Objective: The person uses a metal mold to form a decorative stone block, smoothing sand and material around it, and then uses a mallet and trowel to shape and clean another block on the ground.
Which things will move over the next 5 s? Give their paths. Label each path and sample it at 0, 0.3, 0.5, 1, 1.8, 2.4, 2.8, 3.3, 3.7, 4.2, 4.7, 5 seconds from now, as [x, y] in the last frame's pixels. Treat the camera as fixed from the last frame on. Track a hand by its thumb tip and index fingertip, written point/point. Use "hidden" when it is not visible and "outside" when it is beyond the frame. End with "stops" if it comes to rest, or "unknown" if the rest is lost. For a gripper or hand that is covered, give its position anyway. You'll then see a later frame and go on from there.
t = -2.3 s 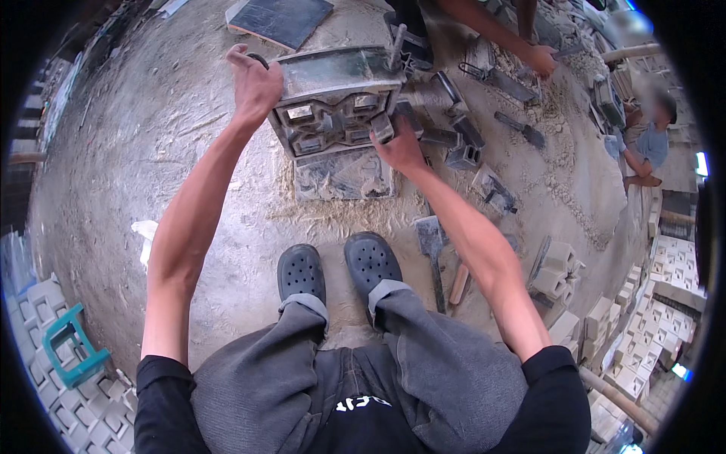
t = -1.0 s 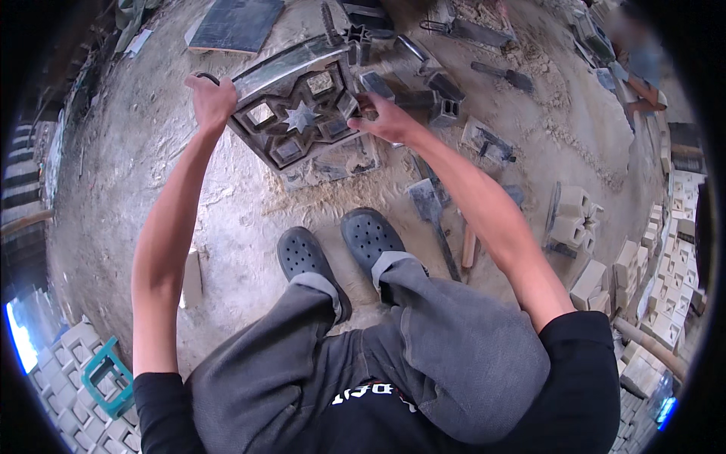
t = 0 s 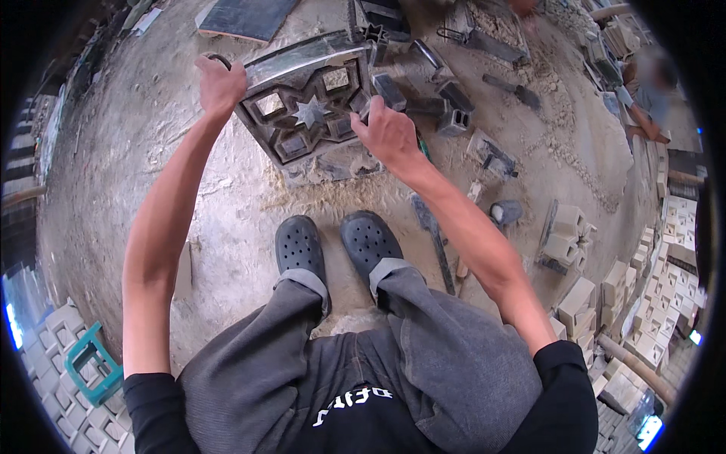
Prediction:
triangular metal mold insert: [365, 112] [365, 108] [363, 102] [366, 95] [368, 106] [358, 151] [283, 151] [276, 149] [271, 152] [273, 139] [275, 136] [272, 128]
left hand: [237, 63]/[206, 65] [238, 62]/[208, 61] [238, 60]/[209, 60] [237, 61]/[210, 63] [236, 62]/[223, 61] stops
right hand: [355, 119]/[375, 113] [354, 111]/[375, 108] [351, 108]/[374, 104] [351, 97]/[376, 89] [358, 114]/[382, 101] [376, 155]/[378, 160] [302, 159]/[294, 178] [289, 153]/[279, 176] [282, 151]/[269, 179] [277, 136]/[266, 171] [270, 145]/[297, 147] [267, 136]/[295, 139]

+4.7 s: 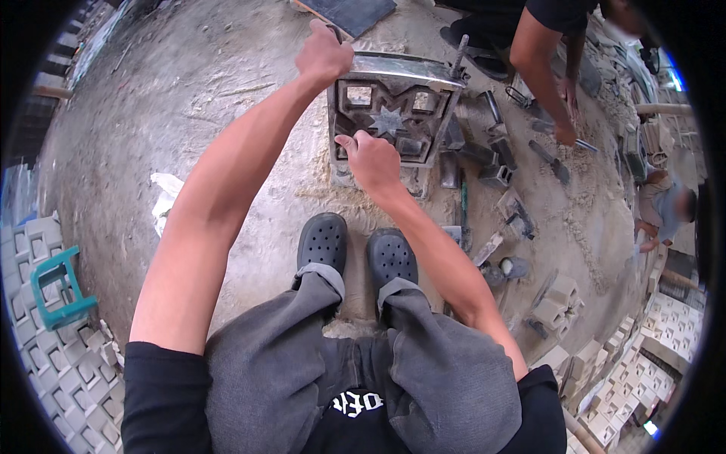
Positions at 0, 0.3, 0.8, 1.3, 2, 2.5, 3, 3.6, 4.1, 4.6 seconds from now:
triangular metal mold insert: [449, 170] [449, 170] [449, 170] [449, 170] [448, 168] [448, 168] [457, 188] [466, 174] [470, 201] [469, 172]
right hand: [339, 137]/[360, 148] [338, 127]/[361, 139] [336, 128]/[361, 139] [341, 142]/[359, 155] [440, 170]/[454, 150] [446, 177]/[446, 141] [468, 184]/[465, 167] [457, 165]/[467, 159] [472, 199]/[485, 197] [475, 189]/[476, 193]

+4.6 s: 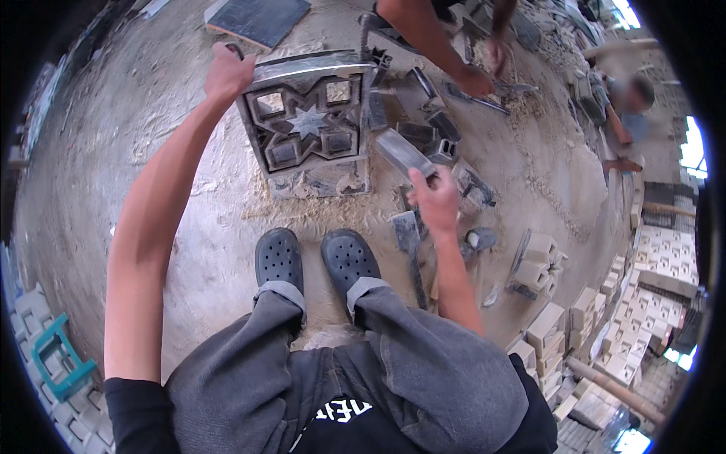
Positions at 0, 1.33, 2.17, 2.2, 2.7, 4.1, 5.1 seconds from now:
triangular metal mold insert: [404, 155] [363, 125] [363, 124] [362, 123] [355, 121] hidden hidden
square hollow metal mold insert: [444, 151] [444, 151] [444, 151] [444, 151] [444, 151] [381, 130] [342, 99]
right hand: [414, 171]/[419, 174] [356, 138]/[371, 145] [358, 133]/[368, 125] [359, 132]/[369, 126] [349, 124]/[366, 129] [392, 144]/[412, 135] [344, 103]/[385, 81]

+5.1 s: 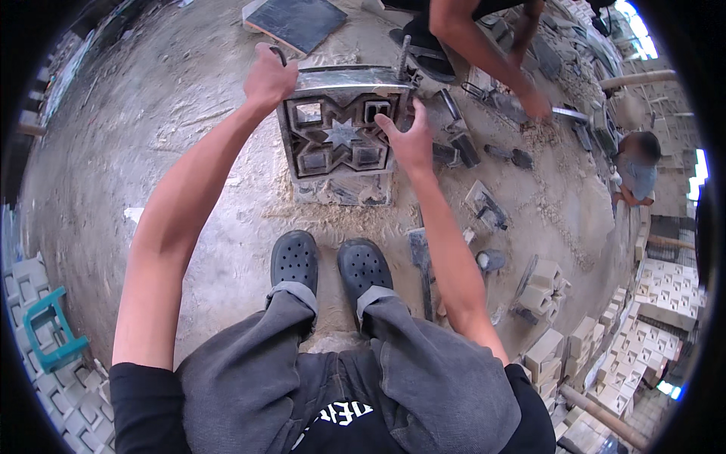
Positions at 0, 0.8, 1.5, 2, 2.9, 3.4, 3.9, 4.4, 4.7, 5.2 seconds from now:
square hollow metal mold insert: [444, 153] [444, 153] [434, 187] [382, 175] [372, 158] stops
square hollow metal mold insert: [465, 150] [465, 150] [465, 150] [465, 150] [465, 150] [465, 150] [445, 144] [464, 145] [468, 193] [323, 194]
right hand: [377, 117]/[416, 100] [454, 168]/[459, 146] [433, 200]/[447, 203] [379, 186]/[399, 186] [364, 163]/[403, 144] [444, 157]/[462, 141] [437, 153]/[444, 130] [457, 154]/[462, 136] [468, 198]/[482, 191] [330, 210]/[353, 201]

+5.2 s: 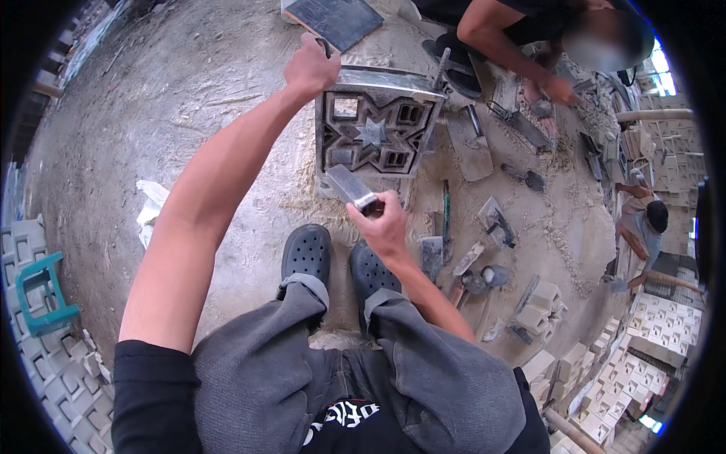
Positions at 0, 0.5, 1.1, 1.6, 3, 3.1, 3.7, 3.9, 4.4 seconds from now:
square hollow metal mold insert: [354, 190] [351, 177] [349, 164] [344, 161] stops
square hollow metal mold insert: [431, 140] [431, 140] [431, 140] [431, 140] [428, 191] [424, 195] [429, 194] [411, 189] [350, 125]
right hand: [353, 207]/[376, 201] [337, 194]/[366, 180] [339, 172]/[366, 173] [340, 166]/[358, 178] [419, 172]/[435, 168] [414, 183]/[433, 183] [438, 196]/[447, 202] [428, 194]/[435, 193] [351, 146]/[372, 133]

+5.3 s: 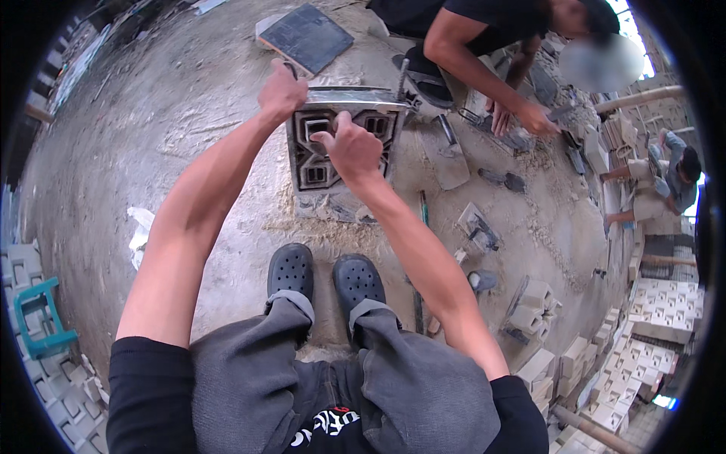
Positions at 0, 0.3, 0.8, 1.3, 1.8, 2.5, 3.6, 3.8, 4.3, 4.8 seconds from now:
square hollow metal mold insert: [319, 132] [318, 131] [316, 134] [311, 146] [323, 147] [316, 144] [315, 134] stops
right hand: [316, 135]/[341, 126] [312, 144]/[321, 118] [328, 142]/[327, 134] [322, 175]/[322, 162] [319, 164]/[348, 154] [306, 159]/[338, 150] [313, 139]/[338, 143] [321, 135]/[353, 148] [350, 157]/[372, 168] [426, 117]/[426, 90]

